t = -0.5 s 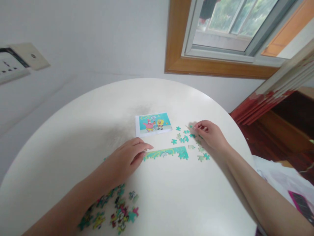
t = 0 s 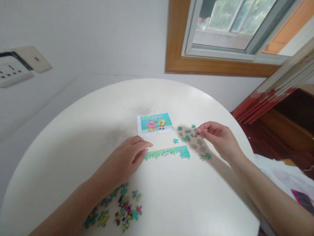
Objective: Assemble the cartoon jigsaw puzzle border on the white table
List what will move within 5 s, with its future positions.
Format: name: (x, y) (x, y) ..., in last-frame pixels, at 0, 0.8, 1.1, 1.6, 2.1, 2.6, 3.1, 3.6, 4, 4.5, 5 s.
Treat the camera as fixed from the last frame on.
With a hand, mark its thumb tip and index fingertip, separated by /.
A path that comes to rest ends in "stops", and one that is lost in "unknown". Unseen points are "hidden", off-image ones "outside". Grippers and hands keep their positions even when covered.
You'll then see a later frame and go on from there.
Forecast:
teal puzzle piece: (196, 130) (167, 156) (200, 120) (196, 127) stops
left hand: (146, 149)/(152, 148) (159, 158)/(163, 158) (152, 151)/(156, 149) (149, 151)/(152, 148) (152, 155)/(158, 148) (175, 160)/(184, 151) (176, 160)/(184, 152) stops
right hand: (198, 129)/(198, 132) (171, 157)/(172, 160) (202, 121)/(203, 125) (201, 128)/(200, 131) (202, 127)/(199, 124) (190, 157)/(184, 155) stops

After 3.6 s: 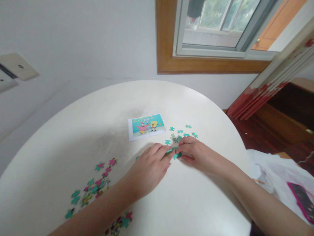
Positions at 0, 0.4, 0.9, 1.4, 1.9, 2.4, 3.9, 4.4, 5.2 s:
teal puzzle piece: (177, 156) (176, 156) (177, 156) (177, 156) (177, 156) (176, 155) (174, 157) (191, 128) (180, 121)
right hand: (182, 155)/(174, 156) (182, 156)/(174, 156) (180, 157)/(175, 156) (181, 156)/(175, 155) (183, 157)/(175, 155) (178, 158)/(179, 160) (180, 162)/(178, 161) (192, 130)/(189, 132) (186, 122)/(180, 122)

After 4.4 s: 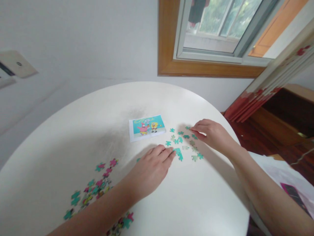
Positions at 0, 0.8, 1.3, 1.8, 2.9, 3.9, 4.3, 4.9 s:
teal puzzle piece: (191, 130) (180, 123) hidden hidden (175, 129) (180, 126) stops
right hand: (193, 132)/(189, 133) (186, 124)/(181, 124) (174, 133)/(173, 128) (175, 131)/(173, 130) (178, 128)/(176, 129) (196, 126)/(190, 126) (186, 139)/(180, 136) (182, 141)/(180, 137)

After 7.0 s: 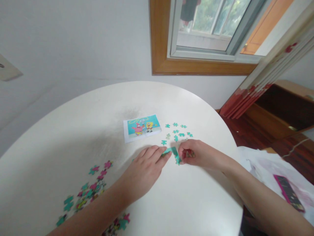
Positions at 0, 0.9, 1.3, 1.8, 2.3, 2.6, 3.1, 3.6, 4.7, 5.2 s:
left hand: (160, 164)/(170, 155) (160, 163)/(171, 155) (161, 165)/(176, 160) (163, 168)/(177, 163) (161, 163)/(173, 154) (160, 165)/(175, 160) (158, 164)/(176, 162) (160, 164)/(175, 160) stops
right hand: (182, 162)/(183, 160) (182, 163)/(181, 160) (186, 154)/(182, 156) (185, 156)/(180, 159) (192, 141)/(186, 140) (198, 134)/(192, 133) (199, 132)/(195, 131) (203, 129)/(200, 128) (193, 136)/(192, 133) (193, 136)/(192, 135)

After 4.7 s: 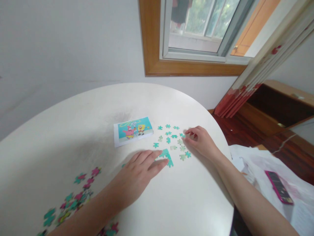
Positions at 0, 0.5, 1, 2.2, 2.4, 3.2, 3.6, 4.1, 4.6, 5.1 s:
teal puzzle edge piece: (174, 136) (174, 136) (174, 136) (174, 136) (174, 136) (177, 139) (176, 169) (176, 171) (174, 173) (174, 172)
right hand: (185, 138)/(185, 134) (185, 137)/(185, 136) (185, 137)/(186, 137) (181, 135)/(176, 132) (177, 136)/(173, 135) (180, 140)/(179, 142) (182, 167)/(181, 171) (189, 172)/(181, 174) (179, 178)/(175, 174) (180, 176)/(174, 174)

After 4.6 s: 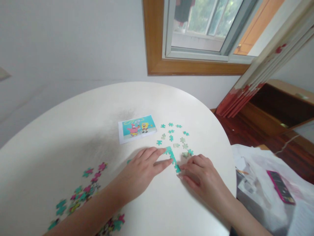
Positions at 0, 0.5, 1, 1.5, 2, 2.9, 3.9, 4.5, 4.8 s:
right hand: (182, 174)/(178, 171) (183, 172)/(177, 170) (182, 172)/(178, 170) (185, 175)/(183, 175) (183, 166)/(179, 167) (184, 169)/(176, 167) (183, 175)/(176, 170) (188, 126)/(182, 126) (189, 120)/(184, 119)

